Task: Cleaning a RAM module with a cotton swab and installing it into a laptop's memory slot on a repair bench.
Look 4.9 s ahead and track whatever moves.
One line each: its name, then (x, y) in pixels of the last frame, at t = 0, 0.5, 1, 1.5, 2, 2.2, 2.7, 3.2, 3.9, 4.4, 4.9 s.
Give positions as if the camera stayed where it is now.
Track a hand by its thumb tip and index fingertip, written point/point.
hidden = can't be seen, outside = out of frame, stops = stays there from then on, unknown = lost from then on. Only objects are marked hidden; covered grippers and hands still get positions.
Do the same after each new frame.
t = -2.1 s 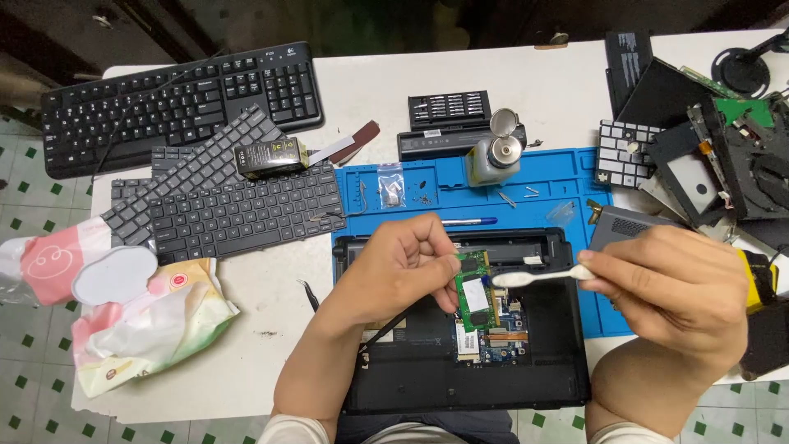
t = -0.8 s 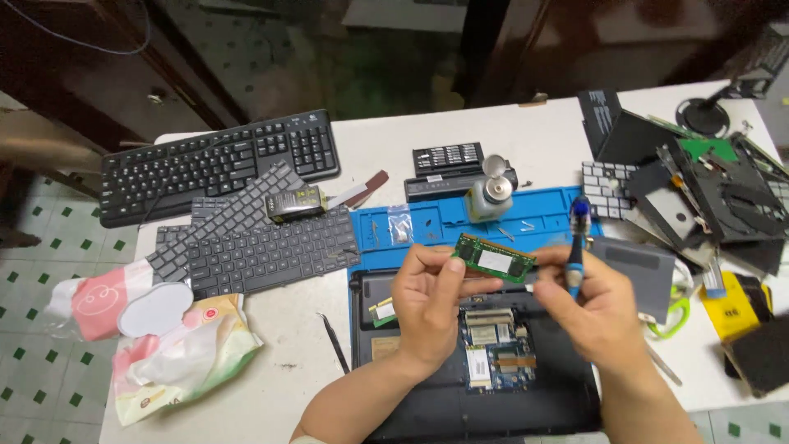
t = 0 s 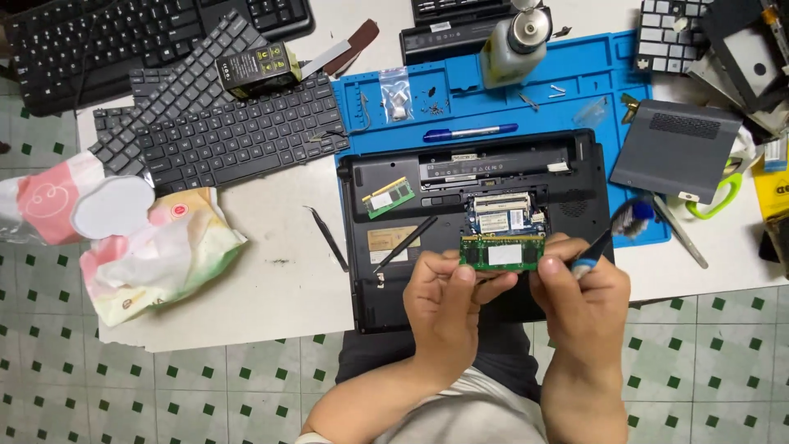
green RAM module with white label: (503, 253) (526, 149) (490, 131) (493, 131) (510, 137) (522, 143) (518, 138) (515, 133) (534, 137) (555, 133) (496, 129)
white and blue toothbrush: (587, 261) (652, 141) (652, 125) (666, 141) (609, 140) (594, 135) (594, 130) (603, 128) (661, 147) (647, 100) (635, 82)
left hand: (466, 271)/(462, 277) (510, 177)/(484, 168) (471, 140)/(423, 156) (475, 138)/(435, 141) (499, 144)/(457, 148) (514, 149)/(473, 152) (510, 144)/(469, 148) (506, 142)/(467, 143) (515, 138)/(495, 121) (543, 142)/(552, 137) (493, 124)/(501, 111)
right hand: (546, 260)/(543, 278) (592, 142)/(585, 176) (654, 131)/(634, 113) (668, 147)/(675, 130) (605, 145)/(620, 131) (590, 142)/(604, 123) (591, 135)/(602, 120) (605, 137)/(614, 117) (578, 153)/(584, 137) (585, 110)/(586, 118) (636, 87)/(609, 88)

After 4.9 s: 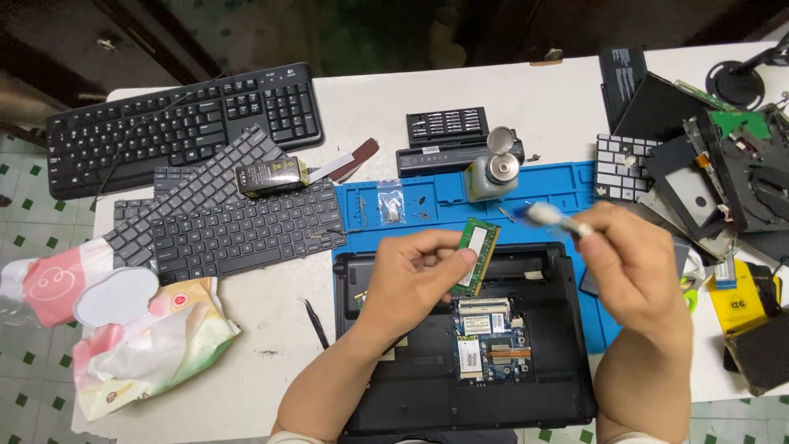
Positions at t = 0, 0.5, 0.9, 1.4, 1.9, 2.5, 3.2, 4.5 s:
white and blue toothbrush: (587, 232) (557, 275) (557, 278) (560, 272) (573, 249) (557, 281) (558, 277) (569, 277)
right hand: (588, 238)/(567, 232) (556, 280)/(547, 266) (554, 283)/(544, 261) (560, 278)/(547, 259) (576, 253)/(565, 227) (557, 286)/(545, 263) (559, 281)/(548, 260) (572, 282)/(563, 262)

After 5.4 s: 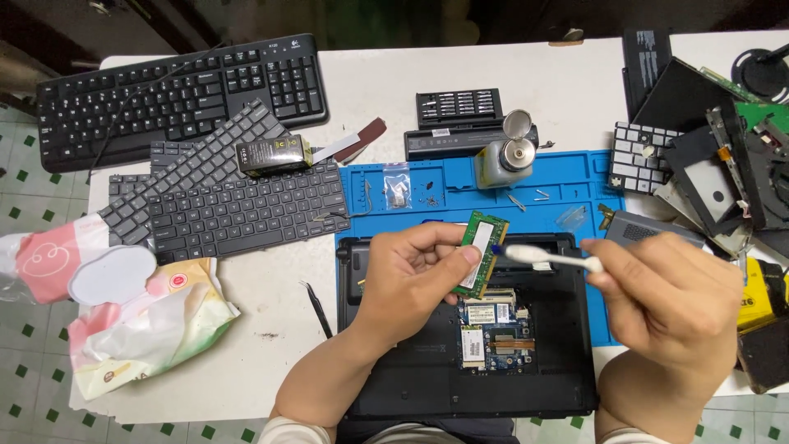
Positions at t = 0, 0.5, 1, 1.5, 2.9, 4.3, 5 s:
green RAM module with white label: (480, 253) (484, 260) (485, 264) (475, 282) (486, 281) (478, 258) (491, 257)
white and blue toothbrush: (594, 264) (590, 274) (596, 276) (609, 252) (558, 269) (621, 238) (574, 247)
left hand: (474, 255)/(480, 241) (477, 260)/(487, 245) (479, 263)/(489, 250) (473, 278)/(480, 269) (487, 278)/(500, 272) (486, 261)/(500, 245) (495, 269)/(484, 212)
right hand: (600, 268)/(588, 247) (592, 281)/(581, 252) (599, 280)/(586, 257) (610, 256)/(595, 230) (563, 261)/(548, 244) (623, 229)/(608, 215) (587, 232)/(564, 224)

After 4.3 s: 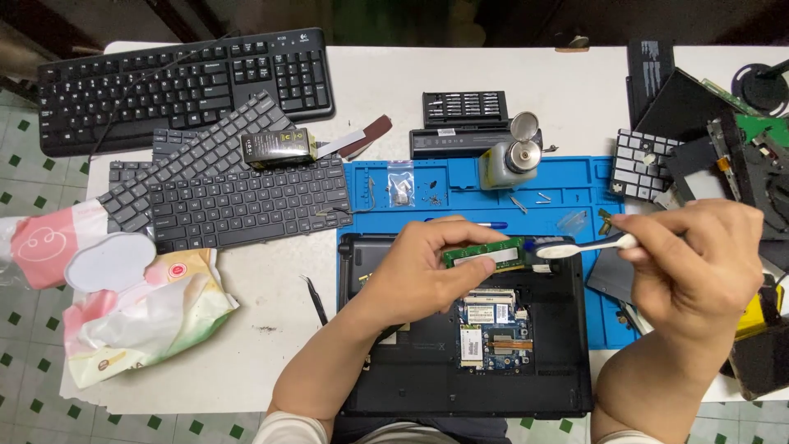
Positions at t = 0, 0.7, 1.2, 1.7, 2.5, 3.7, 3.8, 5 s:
green RAM module with white label: (485, 257) (498, 256) (494, 254) (480, 218) (486, 229) (466, 373) (456, 361) (505, 379)
white and blue toothbrush: (627, 242) (580, 250) (578, 248) (606, 232) (581, 246) (517, 207) (530, 216) (638, 399)
left hand: (494, 260)/(507, 244) (501, 268)/(492, 211) (497, 263)/(486, 210) (475, 221)/(471, 208) (480, 231)/(475, 216) (461, 379)/(462, 382) (457, 367)/(452, 368) (502, 379)/(476, 364)
right hand: (630, 233)/(615, 219) (594, 235)/(572, 226) (610, 238)/(570, 226) (611, 227)/(603, 212) (588, 233)/(570, 224) (524, 212)/(519, 201) (534, 221)/(528, 207) (674, 371)/(617, 357)

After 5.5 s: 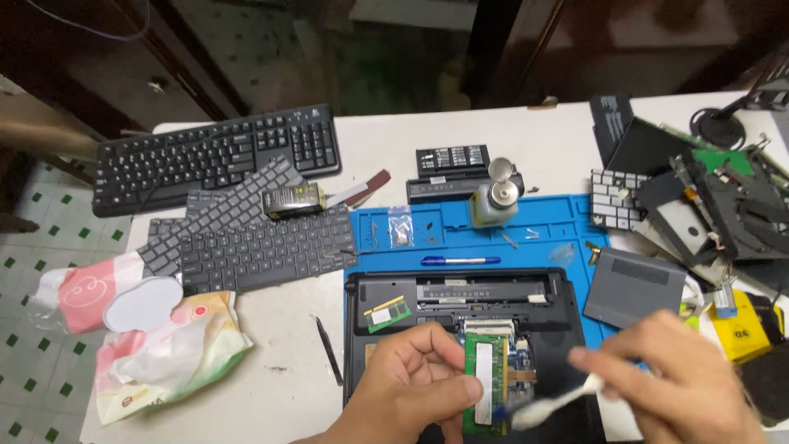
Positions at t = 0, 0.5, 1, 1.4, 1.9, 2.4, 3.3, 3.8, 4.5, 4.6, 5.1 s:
green RAM module with white label: (486, 382) (489, 383) (489, 376) (493, 381) (490, 386) (491, 353) (478, 302) (480, 309) (480, 304) stops
white and blue toothbrush: (594, 384) (596, 364) (610, 331) (609, 338) (608, 354) (601, 364) (579, 308) (577, 311) (601, 306) (589, 331) (592, 307)
left hand: (481, 382)/(457, 373) (483, 382)/(463, 371) (484, 376)/(461, 368) (486, 379)/(467, 368) (484, 387)/(464, 376) (487, 358)/(470, 350) (472, 307)/(459, 297) (474, 314)/(462, 305) (474, 309)/(459, 299) stops
right hand: (616, 367)/(570, 350) (613, 353)/(582, 331) (630, 333)/(603, 307) (637, 334)/(604, 314) (632, 350)/(596, 320) (634, 351)/(589, 338) (594, 302)/(570, 285) (616, 297)/(568, 285) (630, 305)/(586, 277) (610, 325)/(570, 300) (624, 309)/(576, 280)

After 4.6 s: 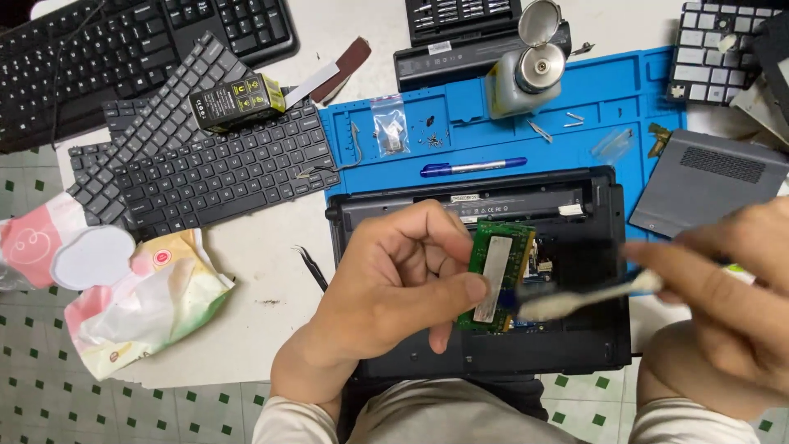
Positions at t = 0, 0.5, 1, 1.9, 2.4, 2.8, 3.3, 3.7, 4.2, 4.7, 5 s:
green RAM module with white label: (496, 277) (496, 274) (492, 264) (492, 254) (491, 256) (491, 256) (489, 252) (494, 250) (498, 261) stops
white and blue toothbrush: (648, 282) (658, 249) (627, 287) (639, 279) (659, 246) (638, 283) (646, 247) (636, 283) (664, 224) (648, 273) (656, 259)
left hand: (486, 289)/(459, 272) (486, 282)/(467, 268) (481, 269)/(461, 254) (480, 262)/(460, 245) (482, 262)/(463, 248) (483, 262)/(461, 250) (482, 258)/(464, 245) (484, 255)/(468, 239) (489, 267)/(469, 250) stops
right hand: (682, 275)/(627, 239) (710, 252)/(642, 211) (676, 266)/(614, 252) (676, 263)/(631, 252) (690, 230)/(653, 220) (689, 270)/(636, 254) (676, 239)/(647, 222) (663, 271)/(623, 252) (710, 212)/(660, 202) (685, 264)/(637, 245) (687, 258)/(647, 233)

